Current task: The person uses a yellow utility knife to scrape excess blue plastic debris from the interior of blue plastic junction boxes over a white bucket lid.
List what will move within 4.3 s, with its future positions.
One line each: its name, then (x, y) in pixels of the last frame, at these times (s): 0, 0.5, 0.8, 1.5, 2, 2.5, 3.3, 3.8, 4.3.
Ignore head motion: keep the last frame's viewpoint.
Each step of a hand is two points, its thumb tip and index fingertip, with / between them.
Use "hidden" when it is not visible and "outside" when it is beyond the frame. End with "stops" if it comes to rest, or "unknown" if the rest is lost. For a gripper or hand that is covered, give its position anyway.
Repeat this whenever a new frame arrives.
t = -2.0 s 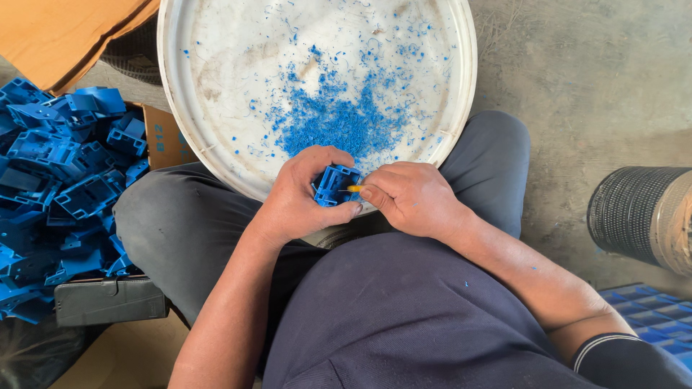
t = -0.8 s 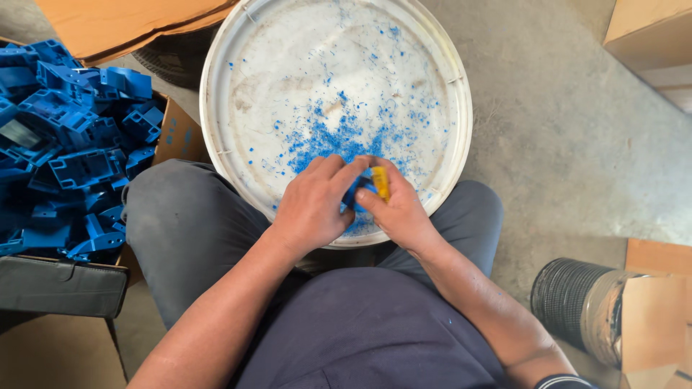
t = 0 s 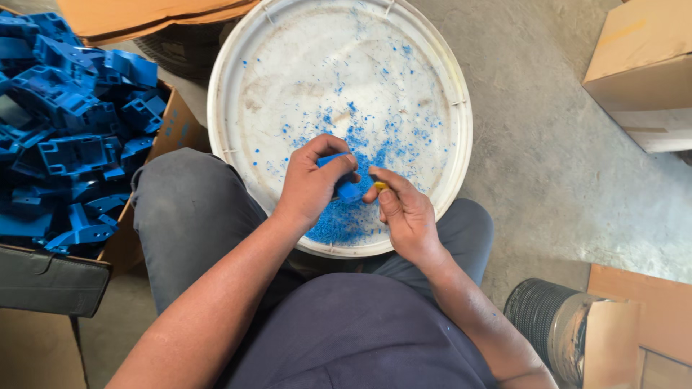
blue plastic junction box: (342, 177) (345, 202) (346, 204) (345, 207) (348, 190) (352, 189) (350, 185) (341, 193) (344, 200)
yellow utility knife: (381, 187) (380, 204) (377, 206) (377, 213) (377, 222) (380, 206) (381, 211) (381, 204) (375, 208)
left hand: (350, 162)/(348, 160) (354, 174)/(356, 173) (356, 179)/(357, 176) (355, 182)/(357, 178) (351, 156)/(344, 157) (362, 192)/(353, 152) (341, 171)/(333, 128) (314, 140)/(333, 153) (329, 140)/(337, 154)
right hand: (381, 194)/(373, 172) (347, 216)/(372, 205) (347, 214)/(374, 209) (350, 214)/(371, 215) (346, 223)/(377, 230) (346, 219)/(375, 212) (353, 217)/(376, 216) (351, 210)/(382, 211) (348, 212)/(379, 213)

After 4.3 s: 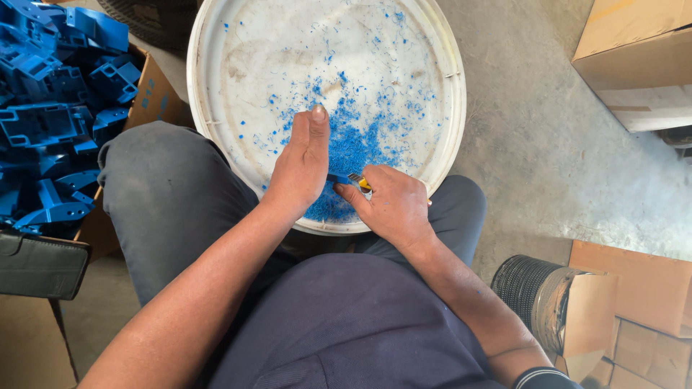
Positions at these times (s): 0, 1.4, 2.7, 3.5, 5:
blue plastic junction box: (333, 176) (334, 178) (304, 108) outside hidden
yellow utility knife: (365, 185) (363, 187) (415, 184) (401, 199) (397, 183)
left hand: (316, 111)/(324, 128) (321, 116)/(321, 129) (310, 81)/(295, 60) outside (97, 115)/(54, 102)
right hand: (337, 189)/(369, 190) (336, 191)/(369, 193) (398, 153)/(399, 157) (388, 179)/(388, 177) (373, 192)/(365, 180)

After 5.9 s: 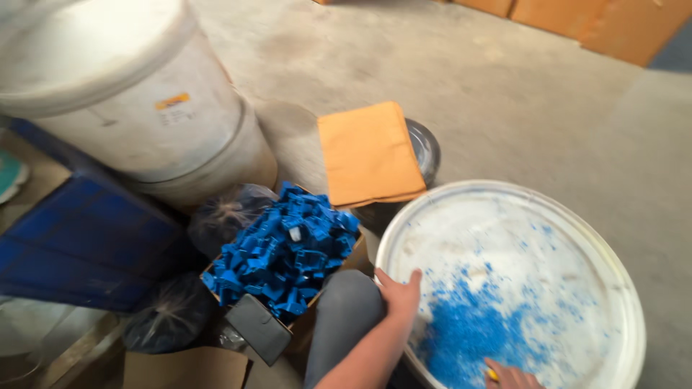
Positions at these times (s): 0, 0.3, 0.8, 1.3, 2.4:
yellow utility knife: (493, 375) (510, 369) (487, 384) outside outside
left hand: (420, 272)/(374, 268) (428, 272)/(376, 268) (439, 322)/(414, 276) outside (356, 338)/(336, 318)
right hand: (478, 346)/(476, 325) (496, 324)/(499, 309) (513, 346)/(513, 313) (582, 330)/(582, 318) (643, 291)/(612, 297)

